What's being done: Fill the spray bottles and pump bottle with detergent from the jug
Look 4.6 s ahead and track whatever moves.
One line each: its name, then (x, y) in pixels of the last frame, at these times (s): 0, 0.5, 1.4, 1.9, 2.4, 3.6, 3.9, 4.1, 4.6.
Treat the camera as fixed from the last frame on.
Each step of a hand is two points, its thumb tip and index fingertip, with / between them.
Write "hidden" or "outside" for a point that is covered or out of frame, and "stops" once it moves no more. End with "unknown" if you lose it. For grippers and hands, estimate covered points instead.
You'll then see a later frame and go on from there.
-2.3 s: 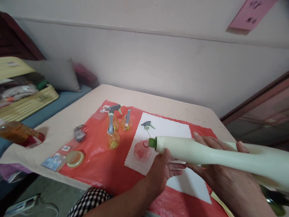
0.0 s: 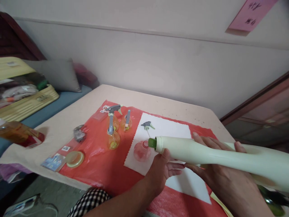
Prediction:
right hand: (190, 156)/(195, 134) (193, 156)/(194, 134) (192, 159)/(196, 135) (196, 159)/(195, 134) unknown

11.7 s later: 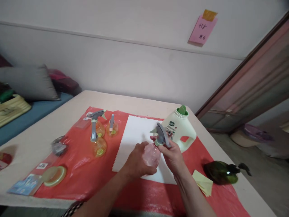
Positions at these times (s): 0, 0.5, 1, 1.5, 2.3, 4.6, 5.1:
pink spray bottle: (152, 155) (150, 153) (149, 153) (149, 151) (148, 162) (148, 158) (197, 158)
grey trigger spray head: (162, 136) (163, 137) (162, 136) (161, 134) (161, 134) (161, 136) (227, 132)
left hand: (154, 169)/(149, 145) (150, 164)/(146, 143) (149, 164)/(145, 142) (150, 161)/(143, 140) (158, 176)/(155, 145) (155, 167)/(148, 143) (161, 172)/(149, 147)
right hand: (157, 145)/(155, 138) (157, 142)/(155, 136) (154, 142)/(153, 138) (157, 141)/(155, 139) (164, 143)/(161, 139) (157, 145)/(153, 139) (217, 142)/(209, 141)

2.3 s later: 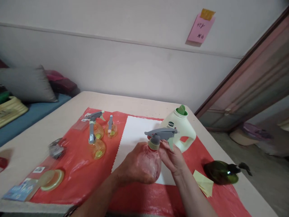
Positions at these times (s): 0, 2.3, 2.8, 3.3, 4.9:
pink spray bottle: (148, 164) (152, 159) (221, 165) (205, 144) (208, 146)
grey trigger spray head: (160, 135) (162, 137) (236, 134) (219, 134) (218, 135)
yellow spray bottle: (98, 149) (98, 149) (98, 149) (98, 149) (118, 158)
grey trigger spray head: (92, 133) (92, 133) (92, 133) (92, 133) (101, 139)
left hand: (158, 179)/(154, 146) (155, 168)/(147, 144) (161, 174)/(149, 148) (158, 171)/(160, 157) (115, 145)/(112, 142)
right hand: (164, 144)/(160, 139) (157, 146)/(153, 141) (218, 144)/(210, 142) (212, 136)/(215, 137) (132, 172)/(138, 146)

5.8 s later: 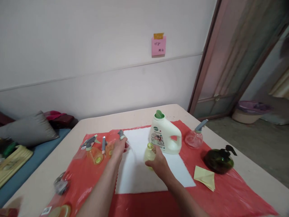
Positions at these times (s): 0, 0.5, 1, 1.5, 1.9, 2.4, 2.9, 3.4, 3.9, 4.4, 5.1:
yellow spray bottle: (150, 156) (143, 157) (140, 163) (140, 160) (138, 157) (136, 160) (133, 162) stops
grey trigger spray head: (122, 136) (131, 148) stops
left hand: (127, 136)/(126, 137) (134, 153)/(130, 147) (144, 169)/(137, 155) (143, 165)/(136, 155) (141, 163)/(134, 150) (140, 167)/(130, 152) (172, 191)/(159, 166) (166, 181)/(149, 156) (164, 178)/(146, 153) stops
right hand: (148, 162)/(151, 148) (142, 166)/(142, 151) (170, 138)/(170, 136) (179, 126)/(168, 125) (168, 126)/(167, 121) (160, 132)/(161, 125) (156, 136)/(160, 126) (154, 139)/(158, 129) (154, 139)/(158, 126) (153, 140)/(157, 127) (151, 141)/(155, 128)

